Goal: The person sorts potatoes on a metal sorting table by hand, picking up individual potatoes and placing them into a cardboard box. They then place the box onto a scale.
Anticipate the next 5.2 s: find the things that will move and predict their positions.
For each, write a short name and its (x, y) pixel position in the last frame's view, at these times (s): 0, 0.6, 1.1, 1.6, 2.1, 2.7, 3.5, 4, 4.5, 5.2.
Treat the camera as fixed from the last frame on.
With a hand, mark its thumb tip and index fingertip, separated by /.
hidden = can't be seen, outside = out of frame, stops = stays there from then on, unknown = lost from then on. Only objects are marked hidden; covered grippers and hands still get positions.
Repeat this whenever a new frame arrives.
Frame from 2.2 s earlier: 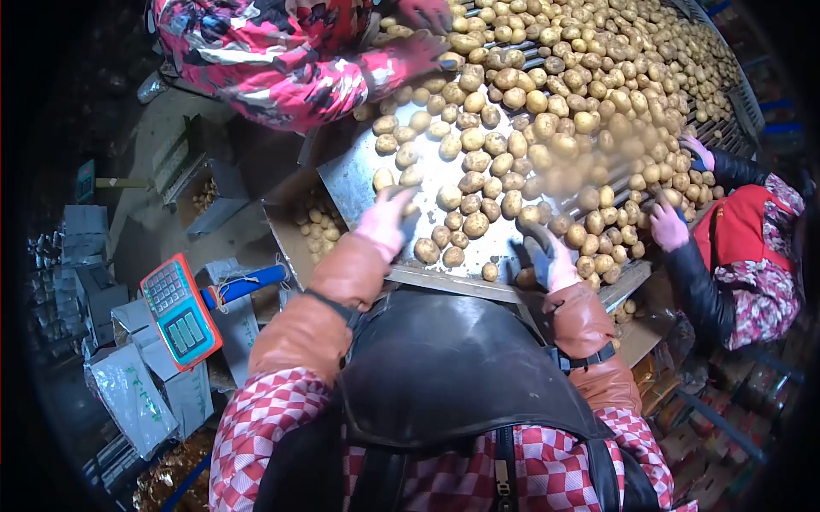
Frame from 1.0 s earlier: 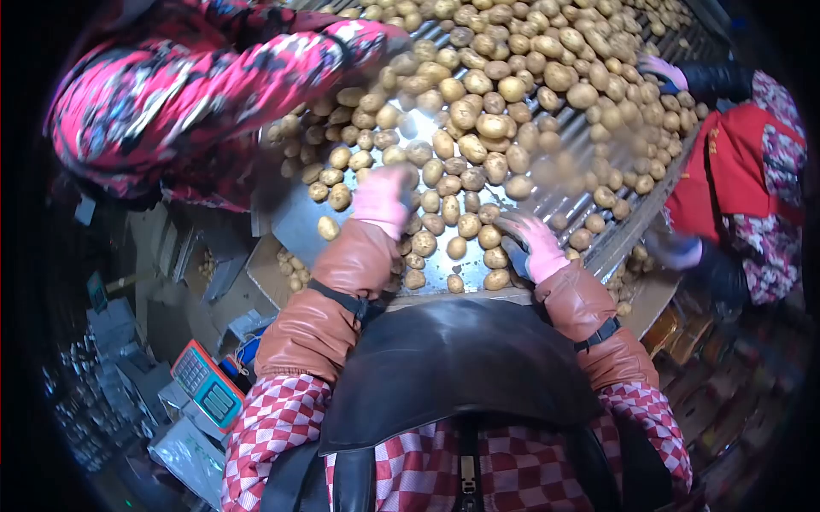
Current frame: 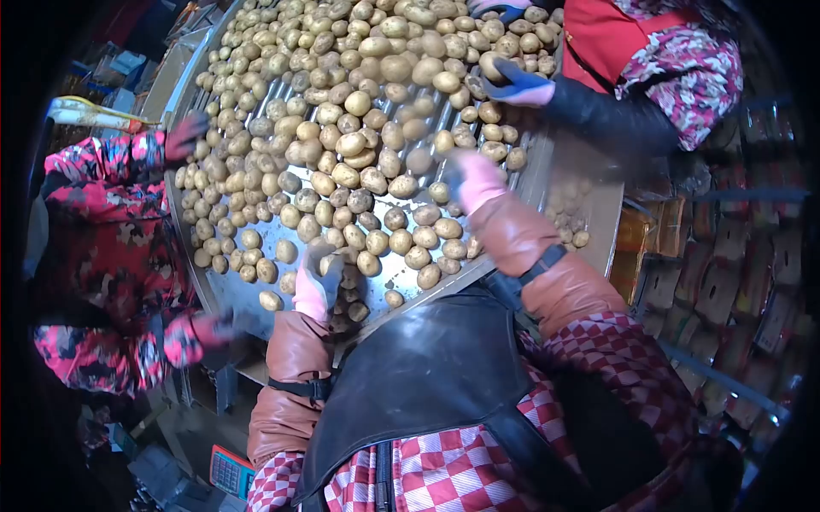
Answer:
small yellow potato: (329, 265) (352, 271) (369, 265) (343, 275) hidden hidden hidden hidden hidden hidden
small yellow potato: hidden (400, 237) (400, 237) (359, 252) hidden hidden hidden hidden hidden hidden
large round potato: hidden hidden hidden hidden hidden (460, 184) (430, 232) (490, 245) hidden hidden
left hand: (345, 260)/(336, 249) (344, 237)/(365, 250) (376, 231)/(387, 227) (334, 246)/(352, 230) (265, 359)/(259, 351) (428, 242)/(415, 209) (433, 246)/(424, 222) (487, 263)/(486, 238) (384, 211)/(375, 189) (371, 270)/(373, 247)
right hand: (454, 166)/(446, 156) (484, 121)/(483, 111) (468, 100)/(471, 90) (383, 195)/(368, 186) (421, 142)/(414, 113) (464, 183)/(452, 169) (435, 224)/(422, 218) (508, 237)/(483, 224) (636, 228)/(643, 220) (493, 233)/(486, 224)

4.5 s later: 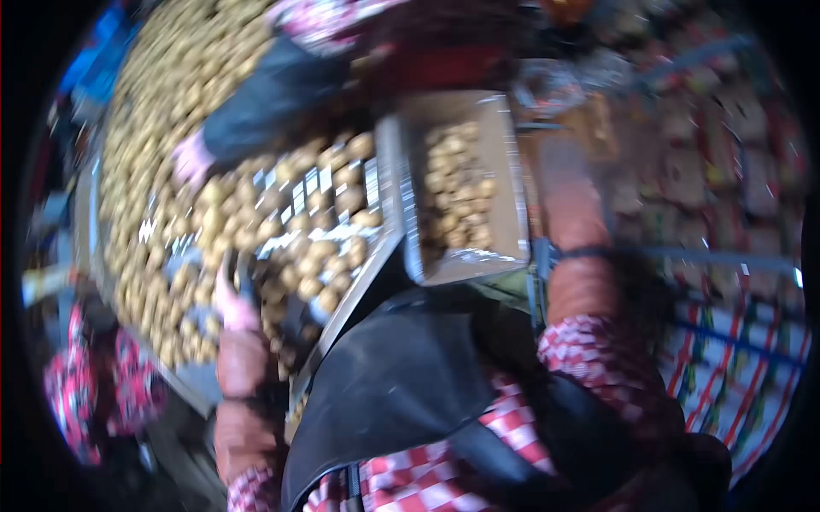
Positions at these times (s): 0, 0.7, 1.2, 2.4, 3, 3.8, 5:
small yellow potato: hidden hidden hidden hidden (253, 326) (223, 382) hidden
left hand: (249, 266)/(235, 249) (272, 321)/(265, 300) (237, 360)/(233, 346) (240, 308)/(230, 297) (264, 319)/(258, 313) (227, 377)/(210, 373) (227, 349)/(225, 336)
right hand: (545, 151)/(550, 140) (349, 239)/(346, 232) (293, 266)/(294, 255) (256, 284)/(243, 275) (235, 275)/(233, 269) (253, 327)/(228, 317) (255, 292)/(249, 278)

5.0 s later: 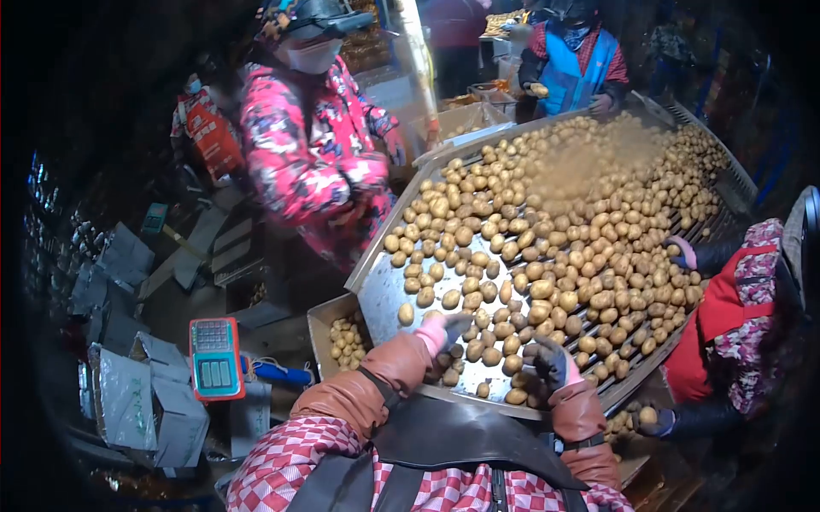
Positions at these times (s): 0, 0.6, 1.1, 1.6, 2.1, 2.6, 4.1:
brownish potato: (532, 352) (527, 375) (548, 373) hidden hidden hidden hidden
left hand: (469, 330)/(474, 323) (476, 375)/(480, 363) (479, 378)/(479, 365) (464, 365)/(468, 364) (486, 372)/(491, 367) (483, 371)/(497, 361) (484, 360)/(512, 342)
right hand: (541, 353)/(537, 339) (531, 361)/(524, 352) (546, 368)/(541, 356) (570, 380)/(558, 368) (666, 403)/(658, 398) (655, 383)/(648, 372) (563, 321)/(565, 313)

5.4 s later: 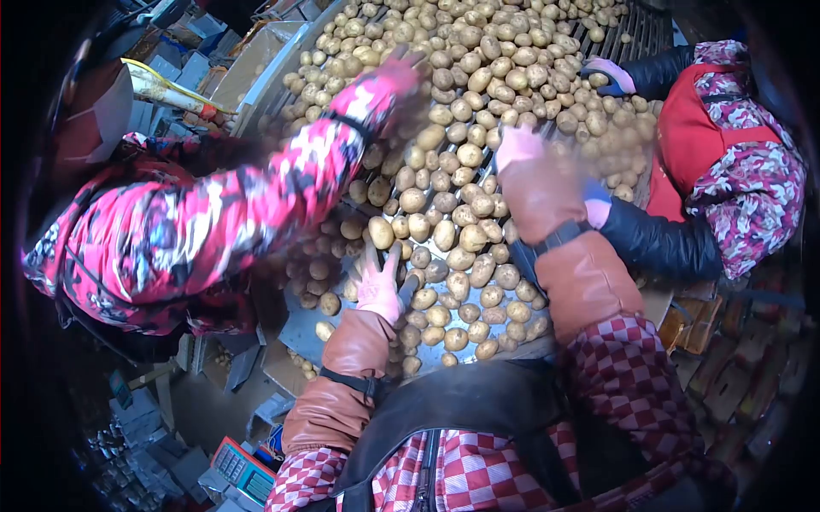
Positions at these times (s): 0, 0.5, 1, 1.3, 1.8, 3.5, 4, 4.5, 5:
oval yellow potato: hidden hidden (521, 158) (519, 159) (540, 155) hidden hidden hidden hidden
small yellow potato: hidden hidden hidden hidden hidden hidden (434, 355) (462, 372) (426, 367)
oval yellow potato: hidden hidden hidden hidden hidden hidden hidden (492, 350) (431, 345)
right hand: (508, 148)/(510, 134) (509, 119)/(508, 109) (546, 110)/(540, 103) (522, 93)/(512, 74) (543, 130)/(527, 125) (558, 311)/(543, 309) (519, 319)/(517, 296) (546, 289)/(543, 277) (503, 242)/(504, 240)

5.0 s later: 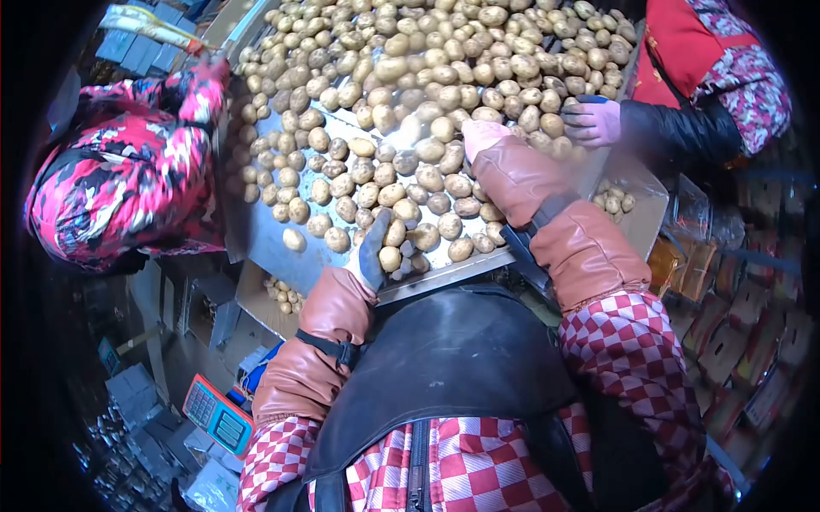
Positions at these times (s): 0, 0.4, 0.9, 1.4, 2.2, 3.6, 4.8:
small yellow potato: (389, 259) (372, 266) (281, 320) hidden hidden hidden hidden
oval yellow potato: (395, 233) (371, 240) (268, 307) hidden hidden hidden hidden
left hand: (387, 210)/(418, 225) (354, 220)/(399, 225) (255, 300)/(281, 289) (385, 152)/(390, 141) (403, 211)/(401, 198) (391, 207)/(394, 191) (299, 187)/(301, 175)
right hand: (472, 130)/(475, 133) (458, 155)/(465, 133) (451, 239)/(445, 220) (496, 252)/(492, 228) (530, 176)/(529, 159) (401, 216)/(393, 196) (364, 180)/(358, 182)

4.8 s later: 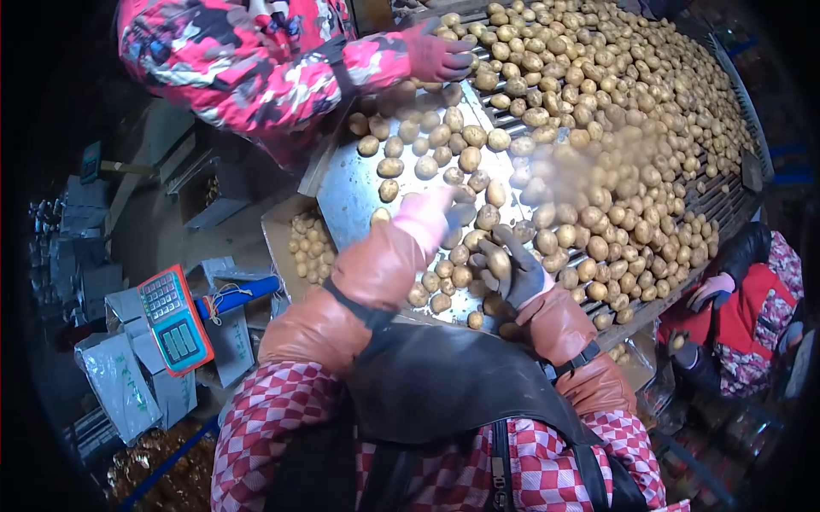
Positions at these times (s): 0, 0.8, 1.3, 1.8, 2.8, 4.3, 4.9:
oval yellow potato: (498, 262) (512, 242) hidden hidden hidden hidden hidden
small yellow potato: hidden (503, 212) (468, 230) hidden hidden hidden hidden
round tan potato: hidden hidden hidden hidden hidden (539, 301) (420, 357)
left hand: (451, 196)/(454, 183) (491, 213)/(491, 198) (454, 217)/(481, 221) (351, 225)/(351, 206) (491, 179)/(488, 176) (556, 262)/(558, 294) (433, 364)/(443, 343)
right hand: (515, 243)/(498, 232) (523, 214)/(500, 200) (479, 244)/(481, 210) (535, 244)/(533, 228) (584, 229)/(609, 212) (603, 339)/(616, 324) (530, 327)/(518, 310)

